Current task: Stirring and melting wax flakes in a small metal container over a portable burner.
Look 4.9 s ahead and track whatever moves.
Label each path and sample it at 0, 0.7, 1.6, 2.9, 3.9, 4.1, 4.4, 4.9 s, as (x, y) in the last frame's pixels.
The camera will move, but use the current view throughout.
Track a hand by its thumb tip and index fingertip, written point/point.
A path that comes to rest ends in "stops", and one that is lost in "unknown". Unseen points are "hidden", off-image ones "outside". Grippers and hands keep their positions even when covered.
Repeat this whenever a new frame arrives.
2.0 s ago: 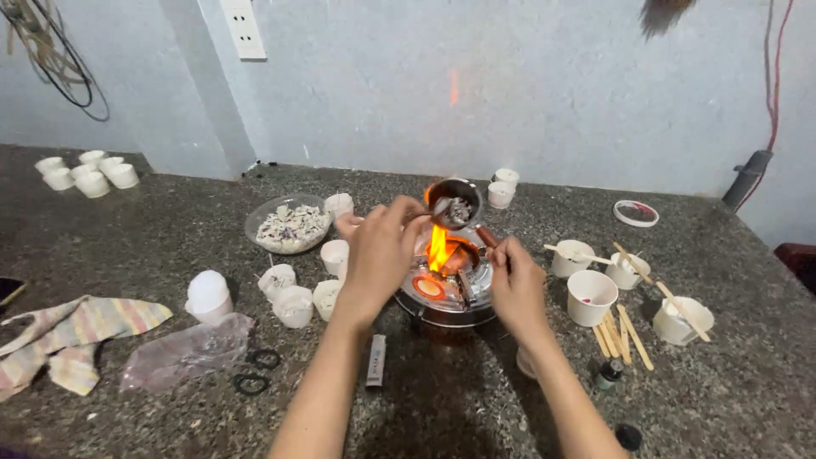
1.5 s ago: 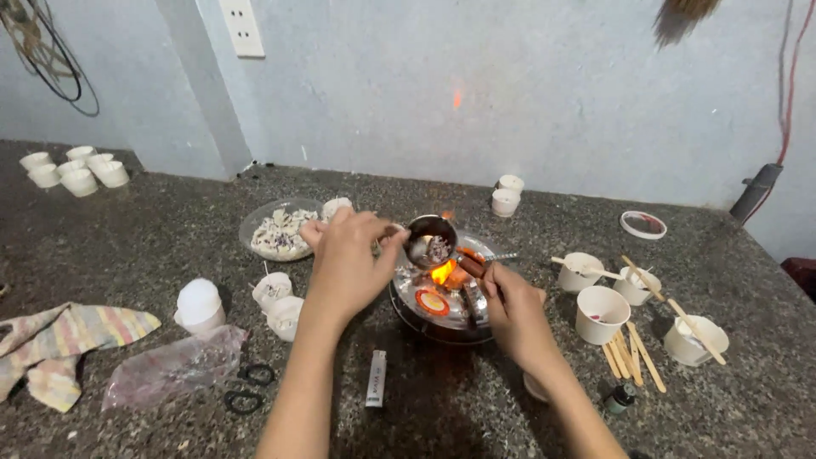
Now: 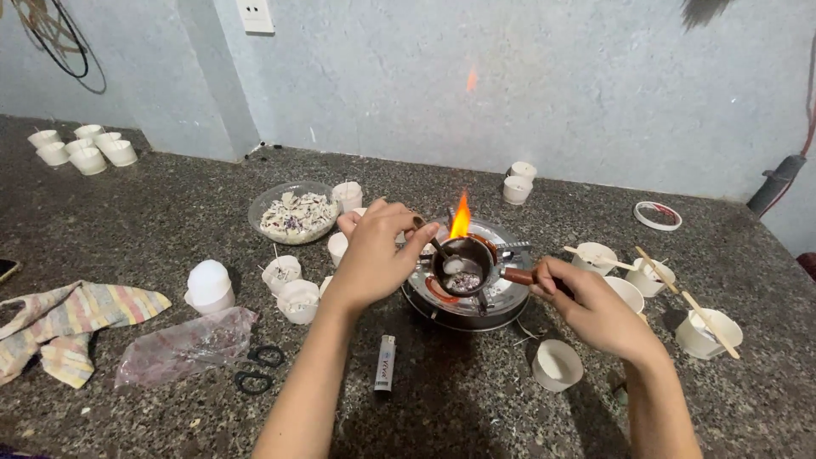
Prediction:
small metal pot with wooden handle: (464, 266) (461, 274) (460, 267) (453, 279) (462, 267) (462, 267) (464, 259) (471, 243)
small metal spoon: (435, 244) (435, 260) (437, 247) (422, 259) (431, 249) (435, 249) (444, 249) (438, 239)
left hand: (429, 232)/(419, 250) (433, 245)/(430, 265) (432, 237)/(429, 242) (424, 240)/(421, 257) (426, 234)/(419, 252) (433, 236)/(430, 255) (444, 240)/(441, 242) (426, 232)/(426, 254)

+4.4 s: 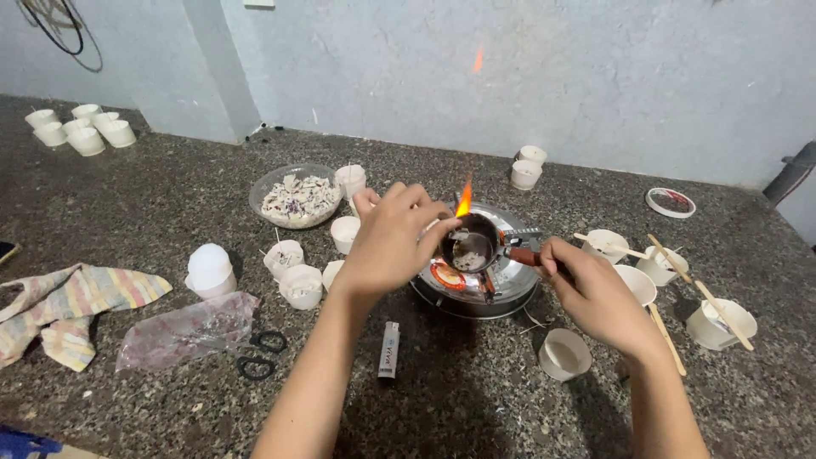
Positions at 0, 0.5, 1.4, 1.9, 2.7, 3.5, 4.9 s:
small metal pot with wooden handle: (471, 242) (479, 226) (469, 224) (466, 209) (467, 209) (448, 246) (443, 241)
small metal spoon: (450, 232) (444, 221) (446, 213) (450, 215) (450, 215) (433, 231) (424, 206)
left hand: (451, 223)/(447, 225) (431, 214)/(431, 237) (445, 209)/(441, 213) (439, 219)/(439, 221) (440, 219)/(440, 223) (442, 231)/(429, 248) (418, 196)/(416, 204)
right hand: (547, 270)/(549, 279) (554, 270)/(553, 274) (546, 262)/(546, 275) (517, 271)/(512, 277) (522, 267)/(515, 277) (518, 277)/(525, 287) (514, 272)/(524, 282)

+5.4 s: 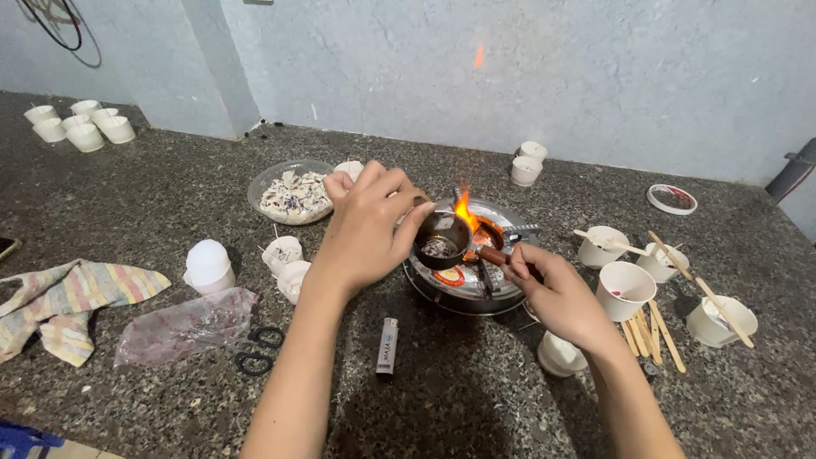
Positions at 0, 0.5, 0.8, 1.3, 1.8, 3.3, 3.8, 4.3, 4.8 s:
small metal pot with wooden handle: (444, 240) (447, 244) (448, 253) (455, 238) (448, 232) (453, 227) (461, 233) (447, 246) (468, 214)
small metal spoon: (430, 208) (448, 210) (446, 212) (443, 216) (440, 219) (428, 202) (426, 217) (423, 220) (448, 219)
left hand: (428, 205)/(424, 214) (449, 215)/(442, 224) (448, 246)/(444, 250) (448, 238)/(445, 247) (437, 222)/(439, 218) (428, 200)/(422, 214) (415, 204)/(413, 223) (415, 203)/(408, 215) (440, 222)/(436, 221)
right hand: (516, 272)/(523, 282) (516, 275)/(519, 295) (522, 277)/(528, 290) (530, 272)/(531, 281) (518, 268)/(520, 282) (526, 267)/(528, 279) (536, 267)/(539, 276) (517, 277)/(525, 285) (528, 265)/(524, 275)

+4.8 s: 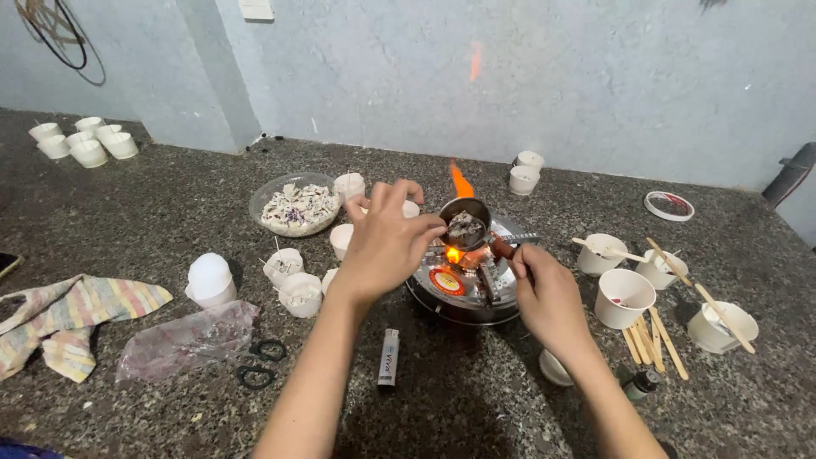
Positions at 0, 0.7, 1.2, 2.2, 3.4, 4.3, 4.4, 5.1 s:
small metal pot with wooden handle: (465, 223) (457, 225) (431, 253) (438, 247) (442, 242) (435, 227) (443, 229) (455, 230)
small metal spoon: (446, 228) (442, 230) (423, 236) (415, 233) (418, 232) (415, 213) (423, 220) (432, 225)
left hand: (439, 232)/(435, 231) (436, 234)/(428, 239) (425, 229)/(412, 237) (412, 228)/(404, 241) (411, 232)/(412, 238) (410, 208)/(419, 210) (417, 214)/(420, 219) (400, 211)/(417, 212)
right hand: (526, 273)/(523, 283) (519, 269)/(514, 284) (496, 283)/(506, 301) (512, 277)/(516, 295) (518, 282)/(523, 294) (499, 275)/(500, 289) (508, 271)/(507, 291) (513, 282)/(515, 296)

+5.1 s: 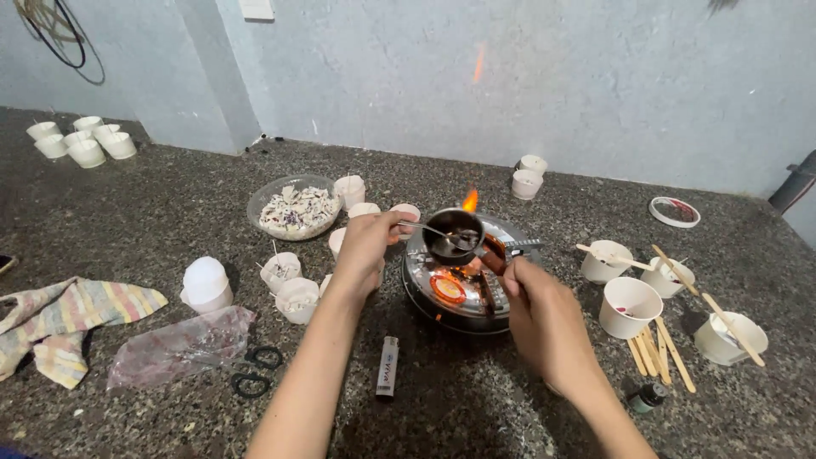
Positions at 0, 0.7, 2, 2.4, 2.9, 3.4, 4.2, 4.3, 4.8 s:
small metal pot with wooden handle: (455, 236) (454, 234) (456, 229) (447, 243) (432, 255) (438, 247) (443, 248) (440, 248) (448, 243)
small metal spoon: (432, 229) (419, 213) (432, 228) (415, 231) (408, 269) (402, 238) (409, 226) (407, 217) (416, 211)
left hand: (399, 215)/(417, 216) (401, 199)/(417, 204) (401, 217)/(416, 217) (409, 219)/(418, 224) (399, 254)/(405, 260) (396, 225)/(403, 229) (389, 206)/(400, 215) (385, 195)/(398, 205) (407, 189)/(422, 203)

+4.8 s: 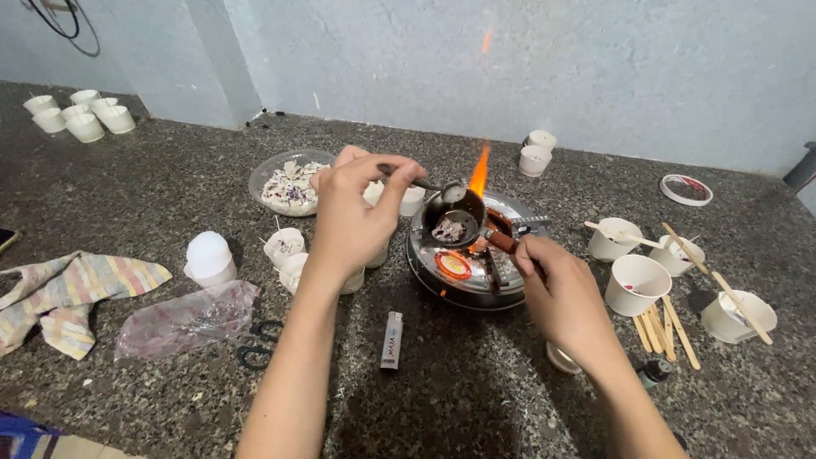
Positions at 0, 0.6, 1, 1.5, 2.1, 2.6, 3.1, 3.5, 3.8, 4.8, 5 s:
small metal pot with wooden handle: (454, 218) (472, 192) (464, 217) (456, 222) (458, 221) (454, 214) (452, 213) (451, 217) (449, 218) (468, 210) (461, 221)
small metal spoon: (422, 182) (439, 200) (425, 209) (419, 187) (423, 191) (431, 205) (414, 208) (417, 193) (410, 173) (435, 205) (421, 215)
left hand: (413, 158)/(429, 174) (433, 200)/(438, 202) (420, 195)/(429, 203) (392, 167)/(407, 174) (414, 175)/(422, 181) (425, 201)/(426, 204) (396, 191)/(406, 200) (393, 174)/(405, 179) (388, 149)/(401, 153) (429, 198)/(432, 202) (412, 202)/(423, 208)
right hand: (533, 268)/(532, 283) (540, 259)/(533, 268) (532, 261)/(527, 274) (533, 263)/(532, 277) (542, 263)/(537, 278) (526, 266)/(523, 280) (524, 265)/(515, 280) (523, 266)/(524, 281) (526, 261)/(524, 285) (540, 264)/(536, 277) (537, 267)/(534, 280)

